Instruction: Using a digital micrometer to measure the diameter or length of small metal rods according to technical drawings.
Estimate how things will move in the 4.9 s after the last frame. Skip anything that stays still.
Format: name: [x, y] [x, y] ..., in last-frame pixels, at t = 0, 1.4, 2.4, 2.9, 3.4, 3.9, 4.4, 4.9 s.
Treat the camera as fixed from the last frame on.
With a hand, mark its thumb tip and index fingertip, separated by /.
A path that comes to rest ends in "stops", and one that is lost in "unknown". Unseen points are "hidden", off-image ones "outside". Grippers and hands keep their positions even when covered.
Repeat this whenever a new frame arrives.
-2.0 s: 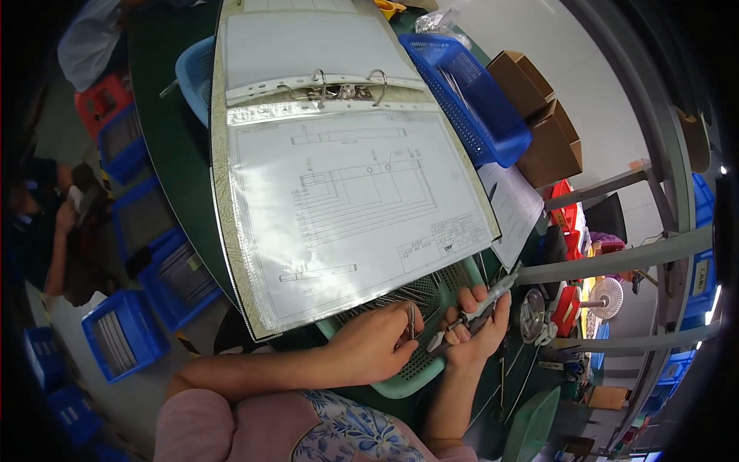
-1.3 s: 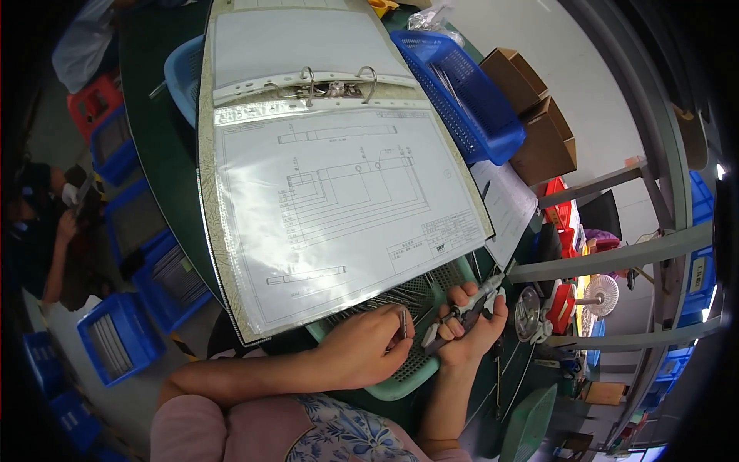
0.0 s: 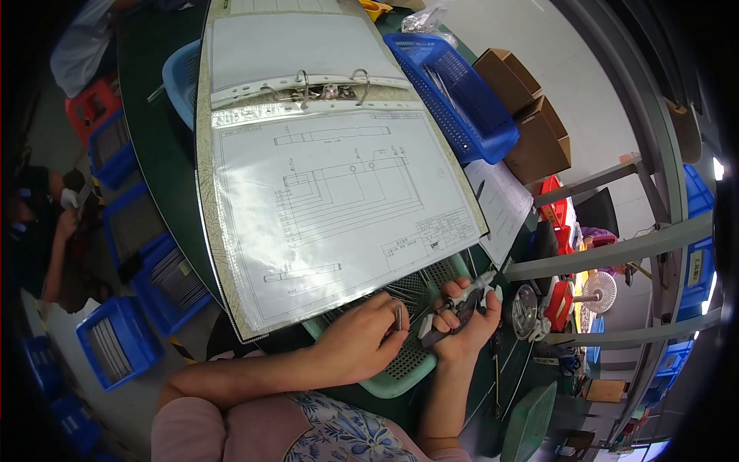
digital micrometer: [461, 308] [478, 327] [472, 334] stops
small steel rod: [400, 318] [415, 333] [409, 347] [409, 347] [403, 346] [408, 353] [408, 355] [414, 361]
right hand: [496, 291]/[468, 282] [524, 298]/[478, 303] [513, 299]/[464, 312] [513, 299]/[462, 311] [512, 299]/[455, 313] stops

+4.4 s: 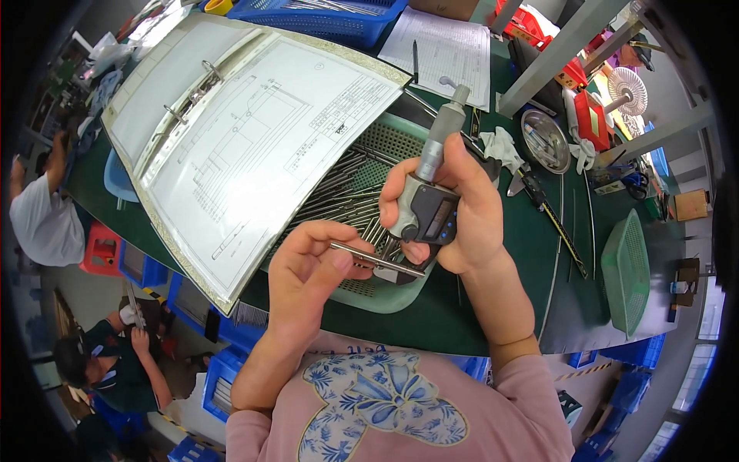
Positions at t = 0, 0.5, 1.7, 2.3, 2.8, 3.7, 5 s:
digital micrometer: [424, 201] [431, 200] [432, 206] [428, 204] [421, 204] [511, 165] [460, 193]
small steel rod: [376, 260] [388, 263] [401, 271] [403, 272] [394, 269] hidden hidden
left hand: [347, 250]/[357, 237] [354, 251]/[362, 241] [361, 259]/[364, 252] [364, 258]/[366, 249] [351, 259]/[352, 250] [346, 192]/[349, 188] [386, 263]/[396, 240]
right hand: [464, 132]/[391, 191] [466, 134]/[387, 183] [472, 133]/[397, 193] [472, 133]/[392, 186] [463, 132]/[381, 186] [572, 121]/[479, 120] [500, 125]/[429, 178]

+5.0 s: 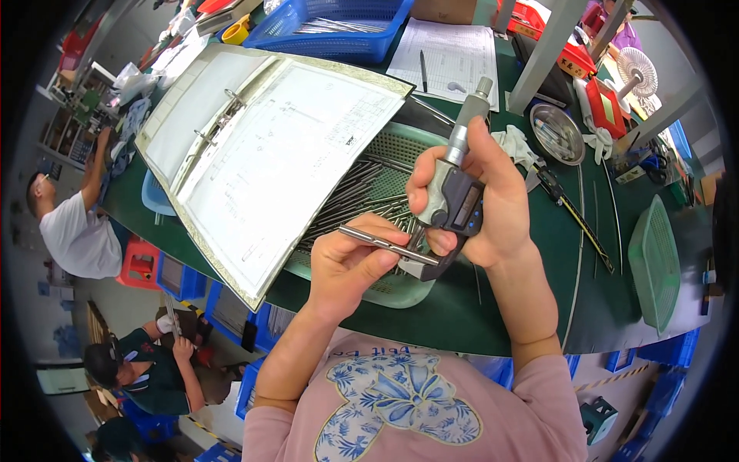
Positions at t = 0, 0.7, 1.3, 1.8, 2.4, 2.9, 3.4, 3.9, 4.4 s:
digital micrometer: [453, 188] [453, 189] [454, 191] [449, 189] [448, 193] [452, 191] [449, 180] [508, 159] [508, 162]
small steel rod: [388, 245] [388, 243] [401, 248] [403, 251] [413, 255] [422, 257] [379, 238] hidden hidden
left hand: [394, 261]/[403, 238] [355, 234]/[365, 228] [372, 242]/[378, 228] [357, 236]/[368, 224] [368, 239]/[377, 230] [384, 246]/[387, 233] [342, 229]/[342, 219] [384, 200]/[379, 197] [403, 202]/[401, 202]
right hand: [485, 119]/[421, 176] [484, 122]/[417, 176] [487, 122]/[418, 178] [484, 124]/[412, 175] [485, 121]/[412, 180] [485, 122]/[414, 177] [495, 116]/[414, 153] [566, 108]/[476, 115] [558, 108]/[475, 123]

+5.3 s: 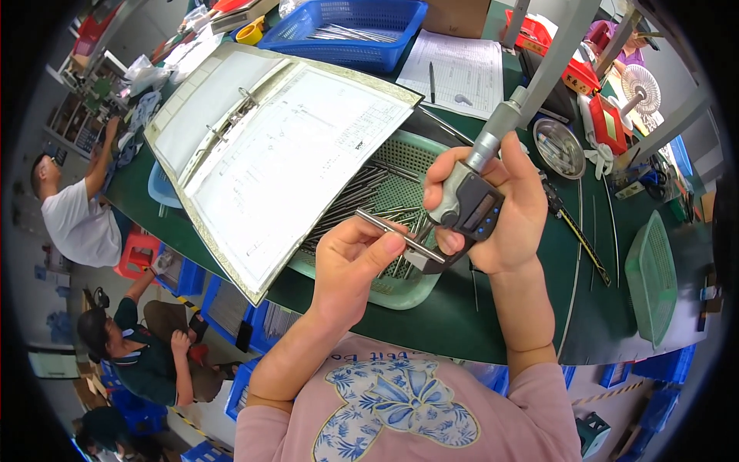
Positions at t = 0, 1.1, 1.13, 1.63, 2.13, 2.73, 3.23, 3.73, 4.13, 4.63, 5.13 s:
digital micrometer: [469, 194] [462, 193] [461, 192] [459, 193] [459, 194] [455, 195] [453, 195] [453, 189] [445, 187] [436, 186] [436, 188]
small steel rod: [400, 236] [412, 247] [413, 248] [414, 250] [424, 255] [428, 259] [430, 258] [416, 244] [393, 230] [400, 244] [401, 238]
left hand: [395, 241]/[399, 228] [387, 238]/[394, 228] [387, 239]/[394, 228] [371, 232]/[381, 221] [383, 239]/[392, 228] [392, 244]/[394, 234] [397, 248]/[400, 236] [401, 236]/[399, 226] [389, 223]/[381, 209] [413, 242]/[414, 219] [407, 242]/[410, 212]
right hand: [516, 130]/[437, 170] [499, 131]/[429, 178] [498, 131]/[429, 179] [499, 133]/[425, 173] [498, 131]/[430, 178] [494, 136]/[419, 175] [490, 133]/[425, 179] [483, 138]/[423, 165] [475, 140]/[420, 167] [446, 172]/[424, 175] [440, 180]/[423, 178]

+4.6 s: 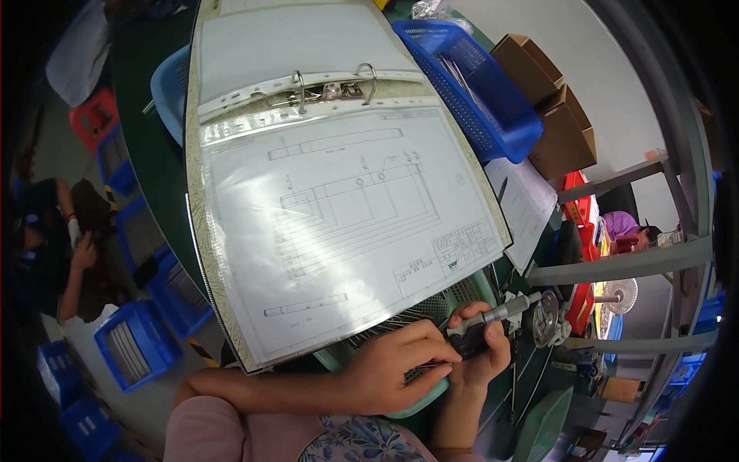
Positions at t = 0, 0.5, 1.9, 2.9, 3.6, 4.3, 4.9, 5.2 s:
digital micrometer: [477, 329] [476, 330] [491, 346] [525, 402] [509, 366] [501, 374] stops
small steel rod: [427, 366] [432, 363] [453, 355] [480, 364] [428, 368] [418, 378] stops
left hand: [440, 371]/[454, 356] [435, 369]/[455, 350] [432, 361]/[442, 358] [446, 396]/[449, 360] [439, 385]/[445, 367] [427, 395]/[434, 375] unknown
right hand: [496, 328]/[469, 308] [486, 331]/[466, 310] [445, 364]/[447, 348] [511, 388]/[516, 372] [561, 337]/[515, 347] [547, 337]/[496, 361] stops

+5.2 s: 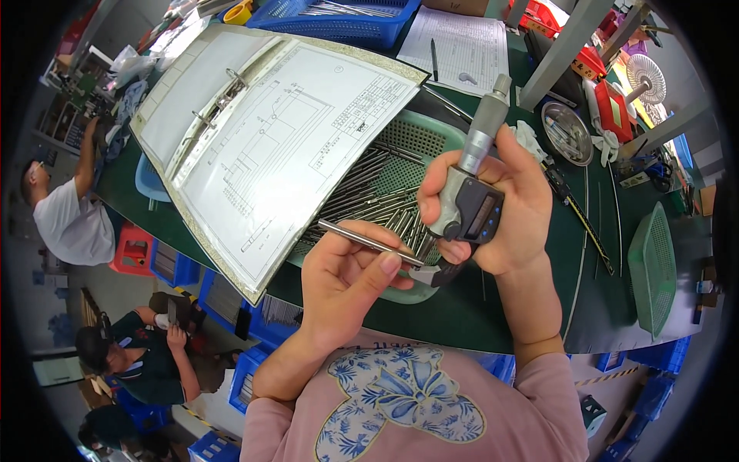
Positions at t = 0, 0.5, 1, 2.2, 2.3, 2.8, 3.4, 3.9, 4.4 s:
digital micrometer: [469, 198] [458, 196] [460, 198] [461, 211] [455, 214] [450, 218] [442, 219] stops
small steel rod: [371, 243] [364, 238] [363, 242] [403, 280] [403, 281] [402, 283] [391, 281] stops
left hand: [392, 259]/[393, 235] [396, 261]/[385, 234] [396, 265]/[387, 236] [384, 282]/[396, 273] [386, 284]/[397, 275] [386, 286]/[397, 278] [389, 287]/[390, 276] stops
right hand: [508, 123]/[434, 183] [496, 125]/[416, 177] [497, 123]/[423, 184] [484, 133]/[415, 200] [477, 135]/[410, 204] [477, 134]/[408, 212] [470, 136]/[397, 217] [472, 135]/[397, 217] [458, 143]/[398, 222]

